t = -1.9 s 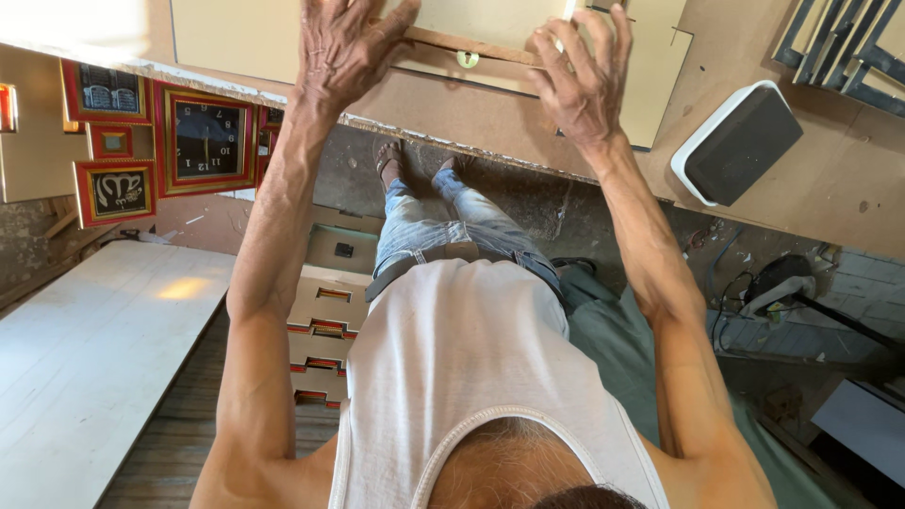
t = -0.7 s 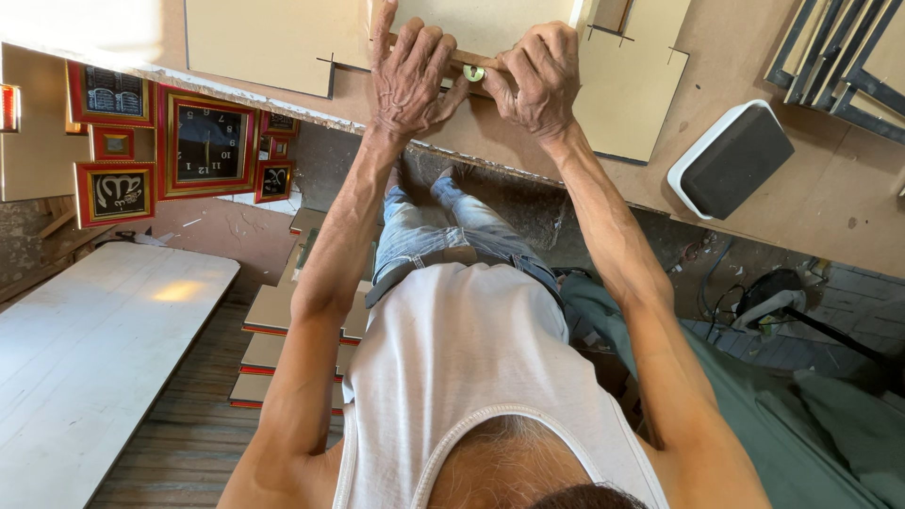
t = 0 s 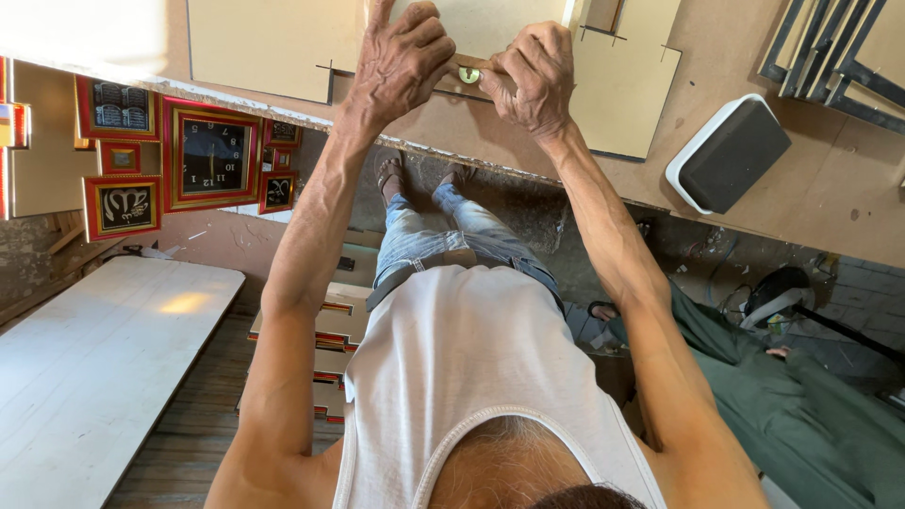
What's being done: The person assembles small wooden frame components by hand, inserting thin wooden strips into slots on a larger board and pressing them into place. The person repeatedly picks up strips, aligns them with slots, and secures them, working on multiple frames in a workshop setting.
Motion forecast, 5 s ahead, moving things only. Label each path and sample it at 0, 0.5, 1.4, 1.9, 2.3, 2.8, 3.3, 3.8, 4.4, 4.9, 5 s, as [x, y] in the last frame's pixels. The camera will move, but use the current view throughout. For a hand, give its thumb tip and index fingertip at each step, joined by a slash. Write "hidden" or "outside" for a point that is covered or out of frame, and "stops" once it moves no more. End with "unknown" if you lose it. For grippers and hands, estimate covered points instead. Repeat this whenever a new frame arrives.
wooden clock back panel with raised square frame: [474, 28] [454, 32] [467, 50] [459, 40] [460, 39] [464, 39] [451, 37] [443, 36] [429, 49] stops
left hand: [450, 64]/[437, 53] [342, 40]/outside [403, 114]/[396, 79] [363, 72]/[340, 43] [357, 52]/[377, 33] [444, 71]/[447, 46] [441, 67]/[443, 54] [431, 82]/[437, 47] [520, 124]/[534, 99] [494, 116]/[530, 96] [499, 119]/[530, 97]
right hand: [474, 72]/[494, 70] [494, 75]/[501, 47] [521, 150]/[528, 110] [532, 159]/[548, 117] [530, 157]/[545, 117] [525, 160]/[542, 119] [517, 158]/[537, 120] [491, 182]/[506, 141] [540, 125]/[549, 106] [501, 145]/[507, 125] [503, 139]/[510, 120]

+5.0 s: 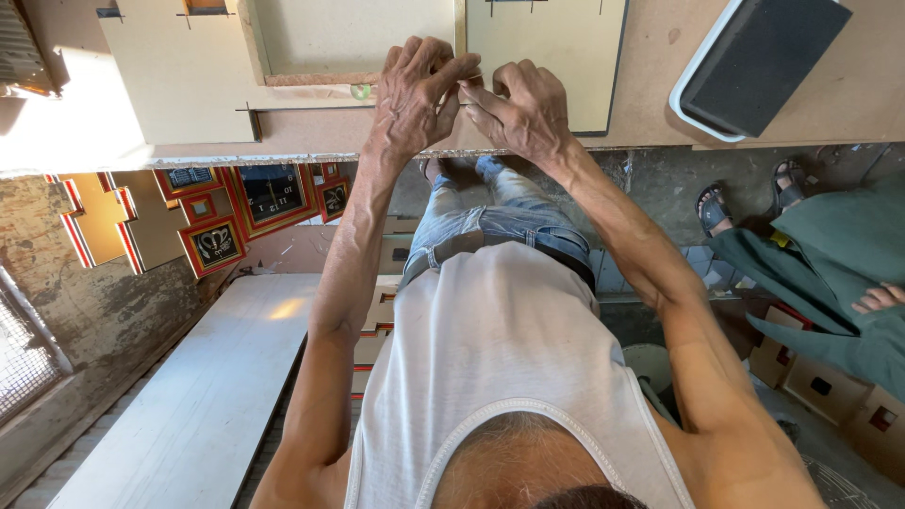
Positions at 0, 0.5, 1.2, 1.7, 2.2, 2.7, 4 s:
wooden clock back panel with raised square frame: [361, 40] [356, 51] [347, 35] [336, 25] [347, 2] outside outside
left hand: [454, 90]/[474, 57] [476, 77]/[473, 37] [463, 67]/[459, 19] [440, 73]/[434, 29] [441, 94]/[474, 11] [468, 94]/[482, 78] [444, 88]/[460, 47]
right hand: [465, 110]/[465, 88] [468, 107]/[473, 92] [464, 108]/[472, 97] [455, 106]/[456, 87] [449, 131]/[475, 64] [523, 100]/[539, 67] [607, 146]/[655, 90]

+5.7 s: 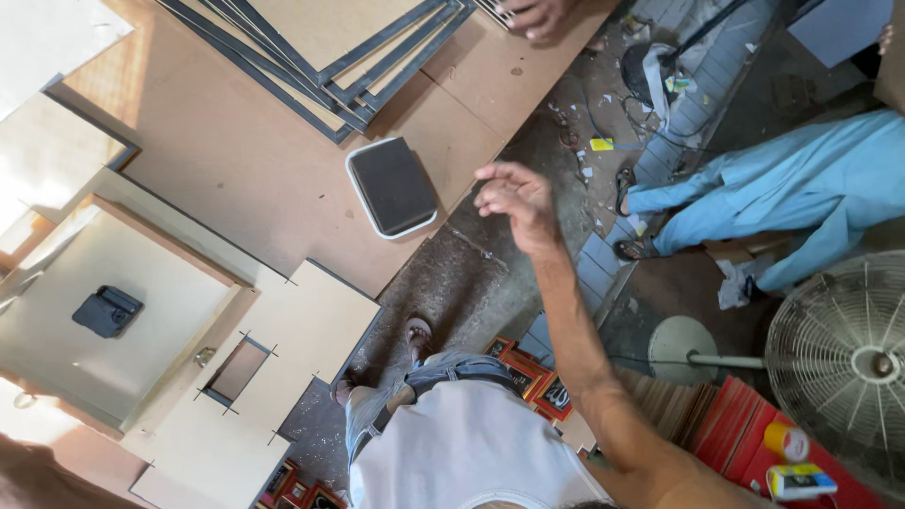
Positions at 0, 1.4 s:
wooden clock back panel with raised square frame: [120, 311] [164, 279]
right hand: [490, 201]/[480, 182] [305, 403]/[296, 375]

